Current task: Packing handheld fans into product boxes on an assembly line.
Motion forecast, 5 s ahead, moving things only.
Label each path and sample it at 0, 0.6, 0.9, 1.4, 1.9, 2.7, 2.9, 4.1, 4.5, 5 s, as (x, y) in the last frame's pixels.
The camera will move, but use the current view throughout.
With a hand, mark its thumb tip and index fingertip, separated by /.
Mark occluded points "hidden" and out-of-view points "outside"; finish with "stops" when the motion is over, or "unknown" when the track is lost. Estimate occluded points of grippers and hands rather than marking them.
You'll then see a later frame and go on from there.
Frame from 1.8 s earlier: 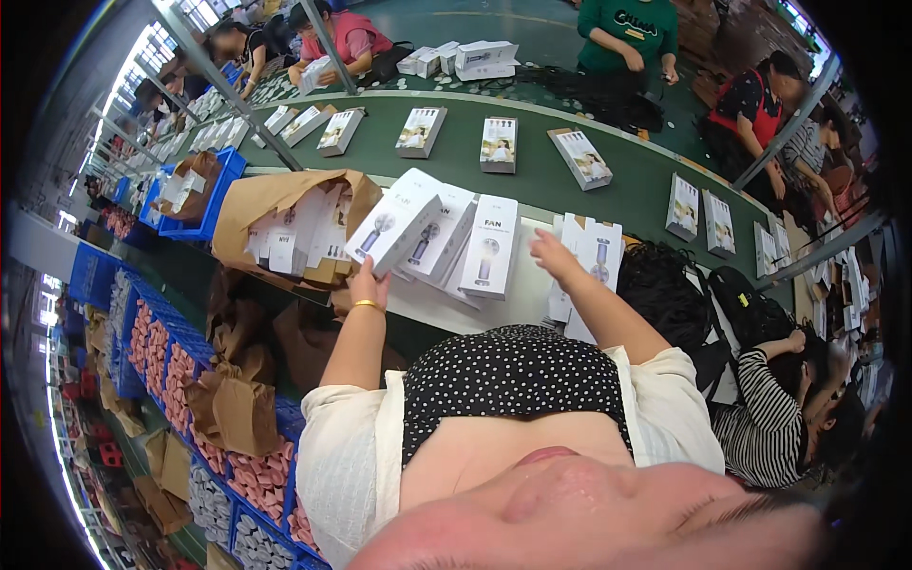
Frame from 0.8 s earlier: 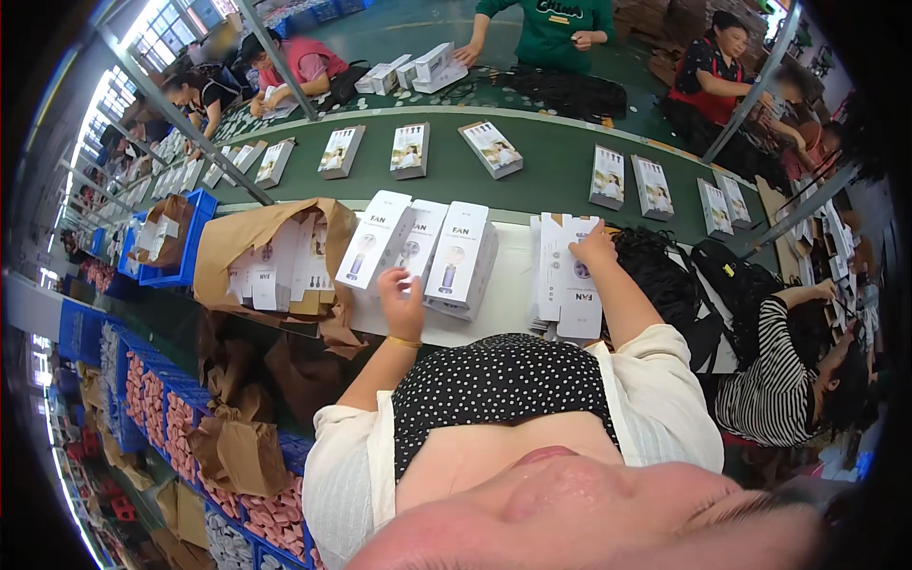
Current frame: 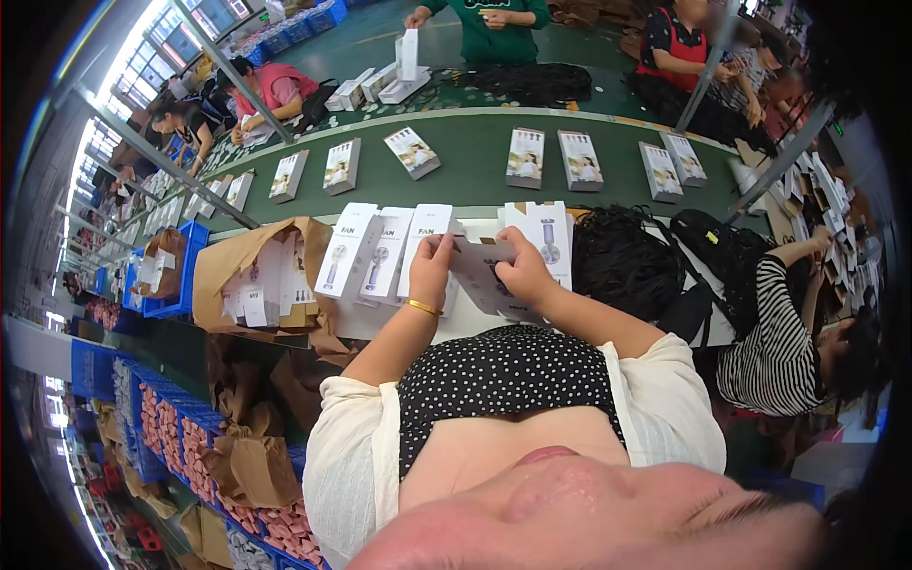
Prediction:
white FAN product box: (489, 275) (491, 272) (486, 285) (469, 287) (367, 257) (370, 247) stops
white FAN product box: (543, 237) (543, 237) (543, 237) (543, 237) (541, 266) (476, 273) (465, 278) (476, 287) (443, 259) (427, 247)
white FAN product box: hidden hidden hidden hidden hidden (477, 235) (477, 235) (477, 235) (477, 235) (515, 241)
left hand: (446, 236)/(452, 240) (490, 277)/(471, 246) (480, 292)/(464, 267) (465, 297)/(441, 277) (362, 296)/(369, 303) (426, 248)/(431, 249) (428, 253)/(430, 247) (466, 296)/(452, 276) (410, 269)/(388, 261) (394, 286)/(403, 288)
right hand: (500, 266)/(494, 246) (504, 243)/(496, 219) (497, 258)/(475, 242) (465, 270)/(450, 254) (530, 240)/(556, 205) (484, 249)/(478, 231) (477, 269)/(470, 247) (477, 278)/(462, 263) (490, 207)/(488, 195) (522, 232)/(548, 196)

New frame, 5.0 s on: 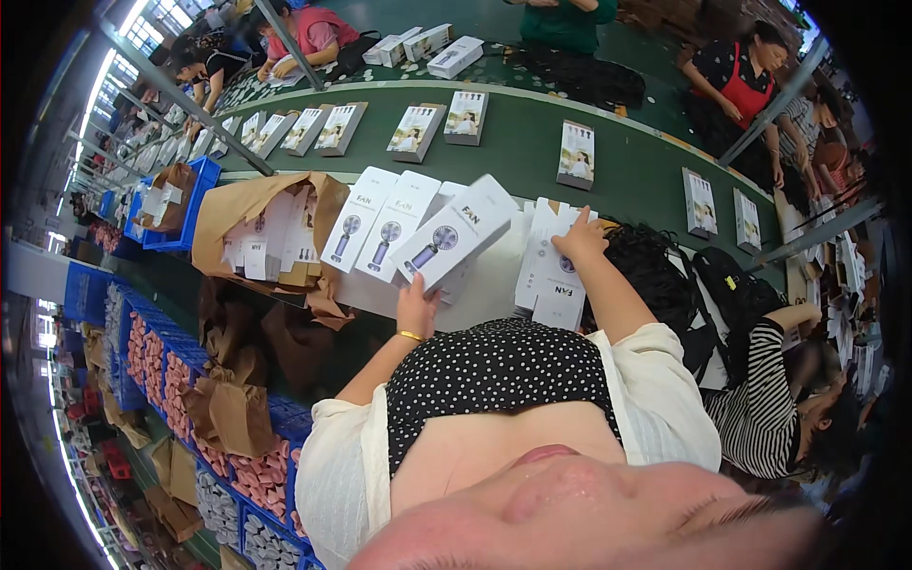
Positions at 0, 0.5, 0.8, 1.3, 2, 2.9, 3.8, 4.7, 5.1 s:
white FAN product box: (455, 234) (439, 230) (434, 238) stops
white FAN product box: (564, 266) (560, 265) (530, 290) (500, 331) (453, 403) (367, 254) (341, 224) stops
white FAN product box: hidden hidden hidden (575, 271) (575, 271) (557, 295) (538, 283) (494, 320) (491, 332)
left hand: (415, 274)/(423, 276) (419, 275)/(428, 284) (421, 276)/(418, 278) (466, 265)/(462, 257) (473, 361)/(466, 341) (337, 283)/(342, 286) (388, 265)/(385, 266) (497, 313)/(482, 275) (489, 320)/(484, 295)
right hand: (557, 240)/(590, 208) (580, 224)/(603, 201) (553, 236)/(553, 222) (518, 289)/(515, 264) (501, 337)/(483, 307) (566, 262)/(596, 238) (563, 250)/(569, 225) (527, 280)/(526, 246) (521, 301)/(503, 273)

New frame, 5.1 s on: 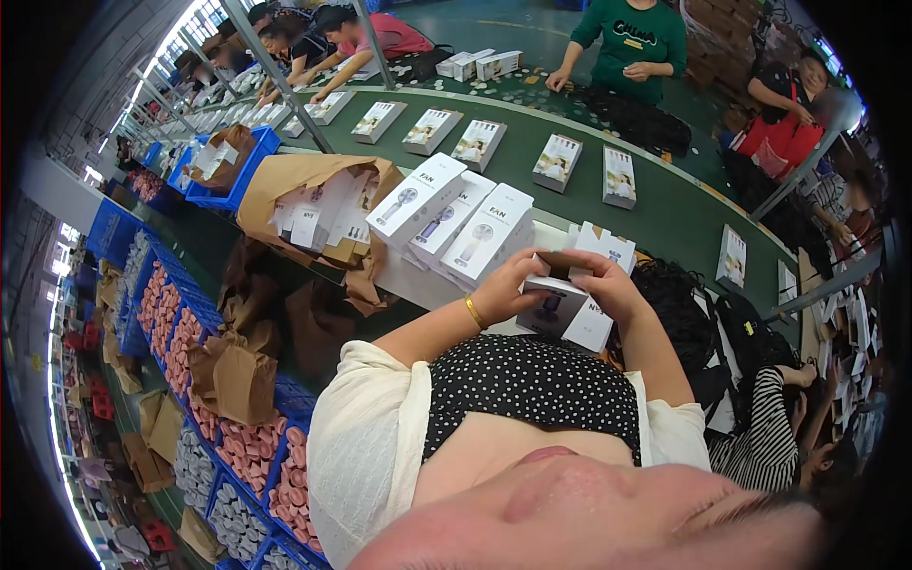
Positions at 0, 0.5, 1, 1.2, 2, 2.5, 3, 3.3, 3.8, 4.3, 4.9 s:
white FAN product box: (553, 292) (549, 285) (453, 209) (456, 209) (461, 200) stops
white FAN product box: (608, 254) (608, 254) (602, 285) (603, 286) (561, 268) (557, 278) (557, 273) (564, 279) (566, 280) (573, 280) (506, 219)
left hand: (543, 296)/(543, 271) (531, 285)/(524, 262) (429, 249)/(431, 254) (427, 244)/(428, 250) (530, 234)/(522, 232) (536, 244)/(534, 237) (536, 238)/(538, 234) (539, 253)/(540, 231) (549, 291)/(552, 261) (556, 295)/(549, 270) (468, 264)/(470, 271)
right hand: (577, 279)/(563, 254) (568, 260)/(562, 237) (603, 264)/(634, 244) (605, 269)/(635, 252) (579, 275)/(579, 256) (581, 267)/(580, 247) (581, 265)/(579, 240) (585, 258)/(585, 242) (586, 258)/(573, 244) (572, 273)/(563, 251) (611, 258)/(626, 244)

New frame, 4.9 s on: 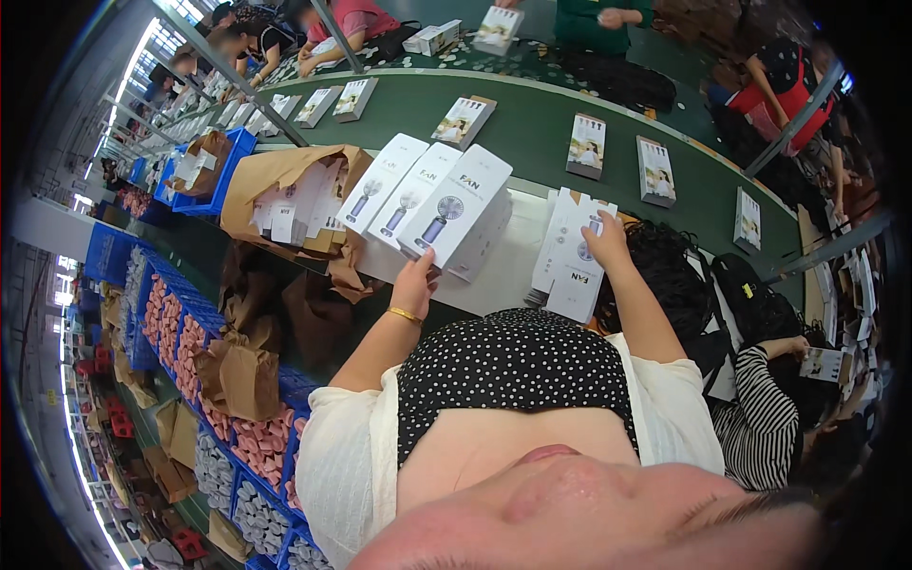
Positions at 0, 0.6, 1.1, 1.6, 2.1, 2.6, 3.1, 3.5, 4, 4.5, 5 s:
white FAN product box: (379, 182) (379, 182) (379, 182) (379, 182) (379, 182) (379, 182) (379, 182) (379, 182) (379, 182) (356, 176) (373, 174)
white FAN product box: (456, 204) (447, 207) (441, 200) (441, 200) (441, 200) (441, 200) (441, 200) (441, 200) (441, 200) (383, 184) (371, 163)
white FAN product box: (577, 256) (572, 255) (522, 230) (514, 254) (521, 257) (518, 269) (495, 228) (401, 181) (423, 193) (416, 195) (439, 192)
left hand: (428, 251)/(432, 257) (417, 245)/(420, 256) (475, 207)/(477, 206) (499, 220)/(495, 197) (518, 263)/(513, 227) (513, 278)/(499, 251) (436, 234)/(422, 232) (358, 220)/(370, 229) (337, 227)/(336, 235) (336, 186)/(352, 190) (373, 179)/(386, 185)
right hand: (585, 230)/(602, 213) (579, 240)/(612, 216) (573, 220)/(582, 195) (547, 243)/(547, 221) (554, 223)/(543, 208) (531, 263)/(518, 246) (589, 207)/(581, 191) (513, 223)/(507, 215) (491, 213)/(503, 231) (472, 208)/(474, 225) unknown

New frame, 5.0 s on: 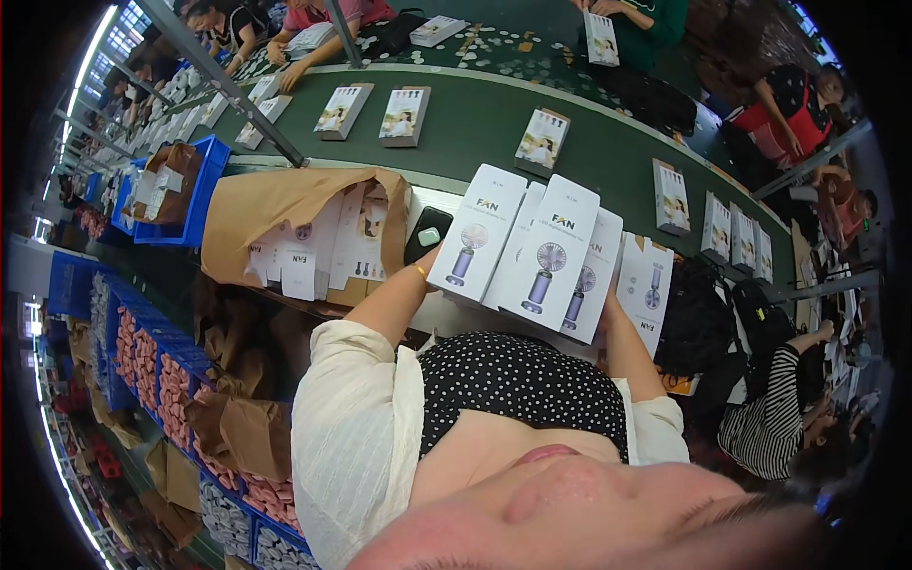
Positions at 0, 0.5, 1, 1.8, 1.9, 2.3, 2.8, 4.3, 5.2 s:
white FAN product box: (477, 232) (489, 225) (519, 104) (532, 76) (528, 76) (532, 72) hidden hidden hidden
white FAN product box: (593, 278) (613, 273) (659, 148) (648, 108) (647, 105) (643, 102) hidden hidden hidden
white FAN product box: (550, 252) (570, 243) (612, 128) (612, 95) (609, 93) (606, 89) hidden hidden hidden
stack of white FAN boxes: (530, 258) (542, 246) (574, 140) (579, 116) (575, 116) (577, 113) (558, 45) stops
white FAN product box: (644, 292) (644, 292) (644, 292) (644, 292) (644, 292) (644, 292) (644, 292) (588, 300) (651, 349)
left hand: (475, 239)/(489, 244) (481, 222)/(497, 226) (513, 93)/(538, 111) (521, 68)/(543, 84) (516, 69)/(539, 85) (513, 67)/(535, 84) (462, 187)/(465, 194) (577, 270)/(574, 267) (650, 354)/(656, 327)

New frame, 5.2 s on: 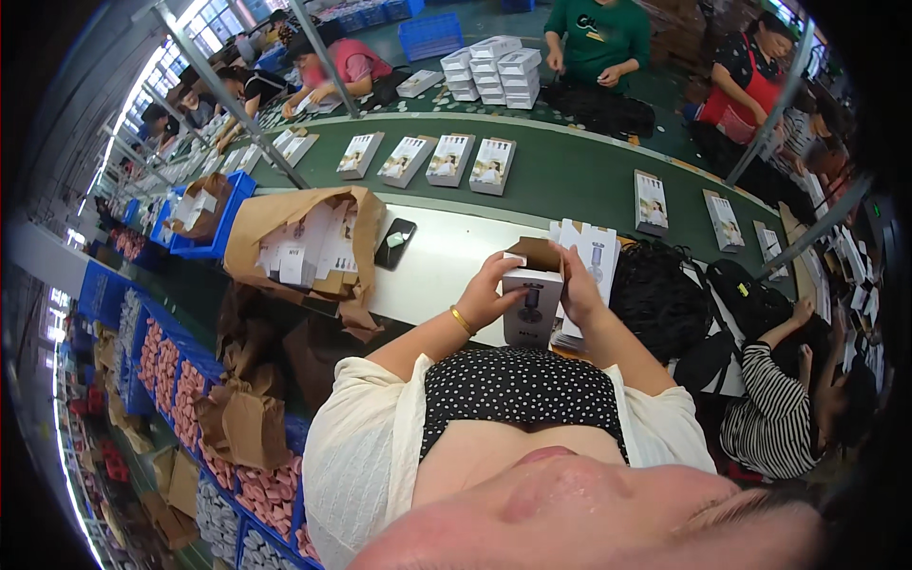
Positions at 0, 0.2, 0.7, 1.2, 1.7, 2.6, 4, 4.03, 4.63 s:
white FAN product box: (532, 295) (526, 295) (518, 294) (445, 274) (410, 260) (403, 263) stops
white FAN product box: (591, 265) (591, 265) (591, 265) (586, 283) (583, 276) (496, 277) (511, 286) (512, 287) (477, 283)
white FAN product box: hidden hidden hidden hidden hidden (555, 259) (555, 259) (555, 259) (581, 283)
left hand: (522, 294)/(520, 262) (516, 298)/(514, 272) (509, 297)/(499, 272) (419, 296)/(423, 304) (405, 294)/(401, 300) (474, 240)/(477, 241) (501, 291)/(496, 269) (501, 291)/(496, 268) (438, 299)/(437, 303)
right hand: (563, 251)/(546, 241) (545, 268)/(532, 249) (526, 270)/(515, 248) (579, 272)/(614, 248) (596, 249)/(614, 230) (511, 266)/(508, 250) (518, 273)/(510, 255) (519, 272)/(510, 253) (572, 283)/(597, 254)

